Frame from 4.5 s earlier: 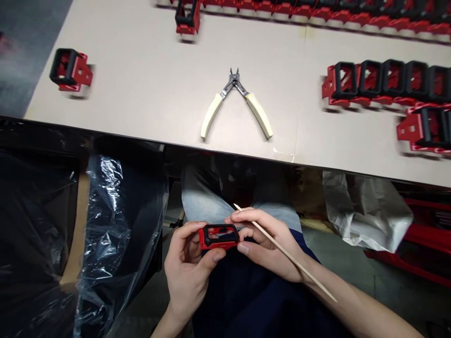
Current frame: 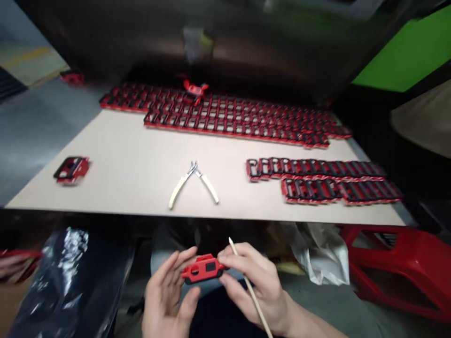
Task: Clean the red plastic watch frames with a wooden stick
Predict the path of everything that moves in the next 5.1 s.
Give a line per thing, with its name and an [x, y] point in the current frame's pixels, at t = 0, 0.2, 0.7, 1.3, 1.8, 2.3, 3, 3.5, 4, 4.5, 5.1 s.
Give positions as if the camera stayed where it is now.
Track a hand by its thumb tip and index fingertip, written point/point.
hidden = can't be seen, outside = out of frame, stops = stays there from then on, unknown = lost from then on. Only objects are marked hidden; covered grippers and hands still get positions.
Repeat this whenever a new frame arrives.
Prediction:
wooden stick: [252, 292] [230, 315] [213, 336] [240, 308] [242, 318] [239, 333] [242, 323] [236, 330] [235, 332] [235, 329] [219, 315]
red and black watch frame: [203, 269] [185, 287] [171, 300] [154, 312] [155, 314] [159, 312] [160, 310] [161, 309] [160, 308] stops
right hand: [225, 278]/[216, 266] [206, 288]/[195, 280] [191, 305]/[180, 299] [183, 322]/[171, 314] [180, 323]/[174, 325] [184, 321]/[174, 325] [185, 321]/[175, 323] [185, 319]/[173, 328] [183, 330]/[170, 327] [185, 323]/[174, 320] [190, 297]/[177, 284]

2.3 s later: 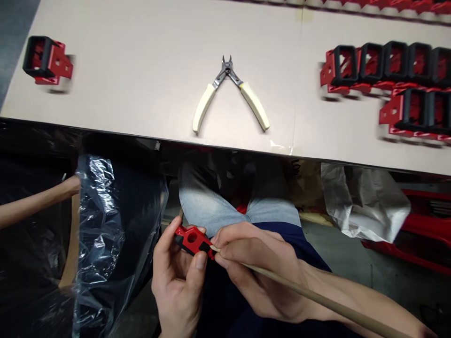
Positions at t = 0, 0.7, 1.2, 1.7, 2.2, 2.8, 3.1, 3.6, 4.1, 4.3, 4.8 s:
wooden stick: [314, 296] [323, 289] [313, 295] [311, 296] [309, 291] [280, 268] [262, 275] [278, 265] [283, 254] [284, 257] [281, 267]
red and black watch frame: [195, 240] [195, 239] [196, 239] [196, 239] [196, 239] [193, 237] [192, 239] [205, 234] stops
left hand: [204, 244]/[178, 222] [196, 242]/[176, 218] [204, 242]/[181, 218] [199, 242]/[179, 217] [202, 244]/[180, 219] [197, 238]/[180, 225] [194, 241]/[178, 237] [212, 243]/[185, 222] [213, 242]/[197, 222] [211, 242]/[198, 223] [207, 240]/[198, 217]
right hand: [225, 257]/[217, 265] [227, 258]/[218, 265] [227, 256]/[217, 272] [226, 266]/[214, 270] [226, 259]/[217, 262] [231, 236]/[216, 224] [218, 244]/[211, 236] [226, 236]/[225, 223] [223, 246]/[226, 214] [223, 245]/[227, 216] [224, 245]/[224, 220]

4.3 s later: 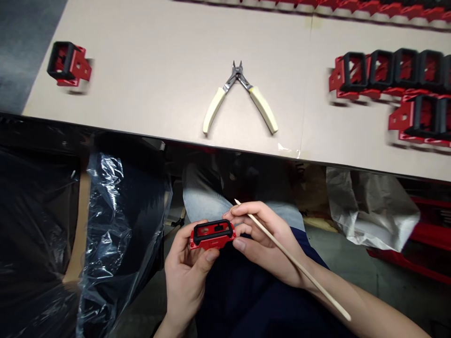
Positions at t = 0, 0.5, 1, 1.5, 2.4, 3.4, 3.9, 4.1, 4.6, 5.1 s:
wooden stick: [292, 259] [288, 269] [288, 270] [291, 237] [304, 270] outside outside hidden [382, 283] [327, 283]
red and black watch frame: [212, 234] [212, 232] [218, 232] [219, 240] [233, 228] [399, 114] stops
red and black watch frame: hidden hidden hidden hidden hidden hidden outside hidden [277, 213] [239, 242]
left hand: [217, 242]/[205, 223] [214, 240]/[204, 217] [217, 241]/[217, 229] [191, 237]/[213, 223] [191, 234]/[204, 217] unknown
right hand: [231, 246]/[233, 216] [230, 245]/[232, 220] [232, 238]/[229, 218] [230, 223]/[228, 225] [254, 246]/[250, 239] outside outside unknown

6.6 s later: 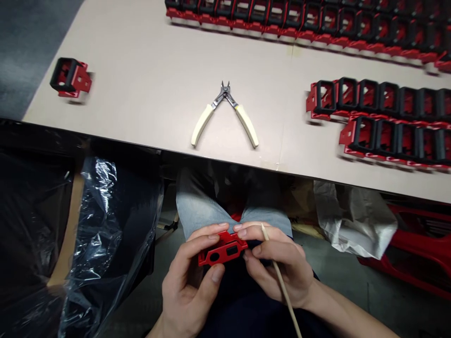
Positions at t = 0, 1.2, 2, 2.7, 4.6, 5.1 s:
wooden stick: [281, 284] [294, 278] [298, 274] [312, 274] outside outside
red and black watch frame: [222, 250] [223, 238] [220, 237] [222, 241] [340, 133] [340, 133]
left hand: [222, 257]/[222, 239] [225, 252]/[219, 225] [223, 246]/[210, 223] [197, 242]/[202, 227] unknown
right hand: [248, 250]/[249, 260] [244, 248]/[256, 246] [241, 249]/[246, 230] [248, 242]/[249, 230] outside unknown

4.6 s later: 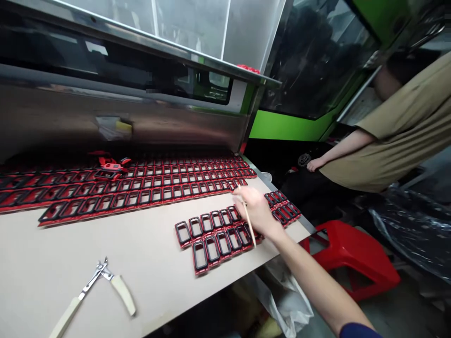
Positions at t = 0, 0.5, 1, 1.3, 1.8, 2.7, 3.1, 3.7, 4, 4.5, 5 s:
wooden stick: [249, 223] [242, 268] outside outside outside outside outside outside outside outside outside

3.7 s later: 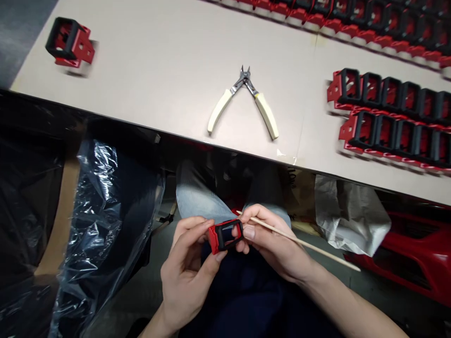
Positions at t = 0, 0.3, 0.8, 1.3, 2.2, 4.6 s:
wooden stick: [298, 240] [293, 250] [297, 263] [281, 274] [308, 255] hidden
red and black watch frame: [225, 235] [223, 231] [217, 228] [217, 227] [222, 242] [344, 122]
left hand: [224, 244]/[214, 224] [223, 238]/[209, 219] [214, 233]/[202, 214] [214, 231]/[205, 212] [200, 236]/[212, 229] [297, 210]/[283, 187]
right hand: [241, 229]/[242, 225] [240, 240]/[239, 221] [234, 247]/[240, 222] [234, 248]/[241, 234] [245, 233]/[245, 225] unknown

